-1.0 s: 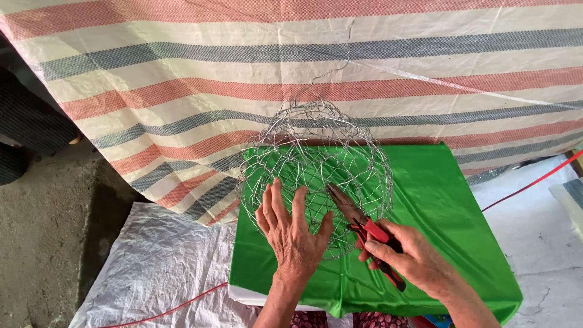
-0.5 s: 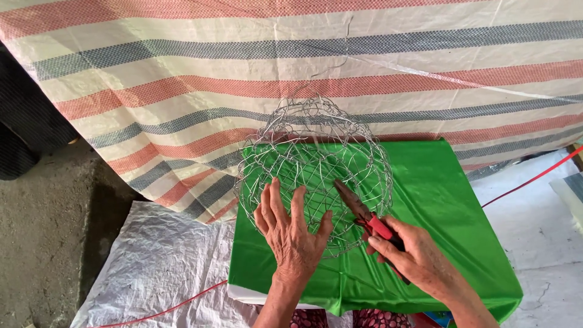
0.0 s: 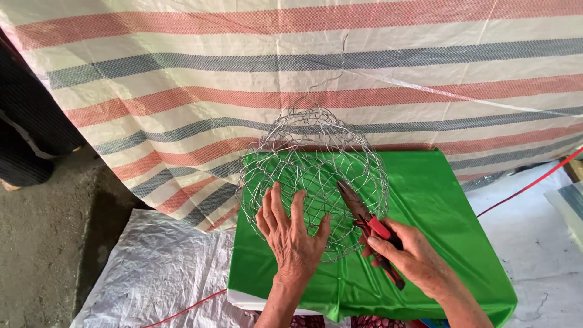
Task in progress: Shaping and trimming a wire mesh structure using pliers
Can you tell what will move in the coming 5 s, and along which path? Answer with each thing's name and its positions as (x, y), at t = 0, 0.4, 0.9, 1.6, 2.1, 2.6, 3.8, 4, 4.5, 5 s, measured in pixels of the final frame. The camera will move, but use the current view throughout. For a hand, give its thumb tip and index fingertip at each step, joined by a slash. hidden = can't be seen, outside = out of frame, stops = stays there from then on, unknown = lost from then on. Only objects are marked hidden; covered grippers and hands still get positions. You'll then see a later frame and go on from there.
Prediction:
red-handled pliers: (371, 230) (378, 219) (390, 220) (398, 193) (374, 171) (362, 164) (409, 240) (406, 243) (404, 252) (404, 252)
left hand: (327, 216)/(302, 192) (326, 217)/(301, 193) (310, 198)/(292, 182) (347, 210)/(331, 181) (361, 196)/(326, 172) (336, 165)/(322, 151) (331, 174)/(327, 155) (333, 180)/(330, 160) (336, 189)/(332, 168) (333, 190)/(331, 168)
right hand: (370, 243)/(367, 241) (376, 233)/(371, 229) (392, 232)/(383, 226) (396, 210)/(391, 207) (385, 190)/(397, 185) (375, 176)/(383, 176) (405, 253)/(417, 241) (398, 250)/(415, 237) (337, 147)/(334, 142) (326, 149)/(329, 148)

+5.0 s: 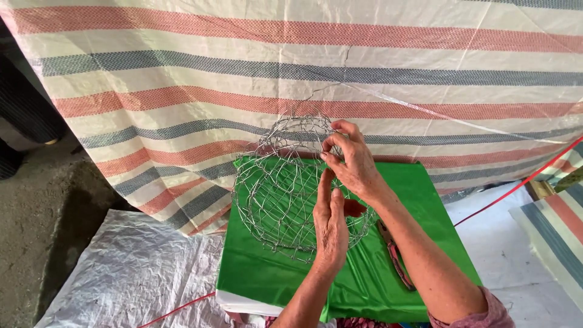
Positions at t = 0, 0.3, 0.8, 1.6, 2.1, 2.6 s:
right hand: (325, 152)/(328, 151) (321, 153)/(323, 152) (323, 148)/(318, 147) (326, 140)/(329, 142) (332, 153)/(334, 154) (348, 164)/(340, 162)

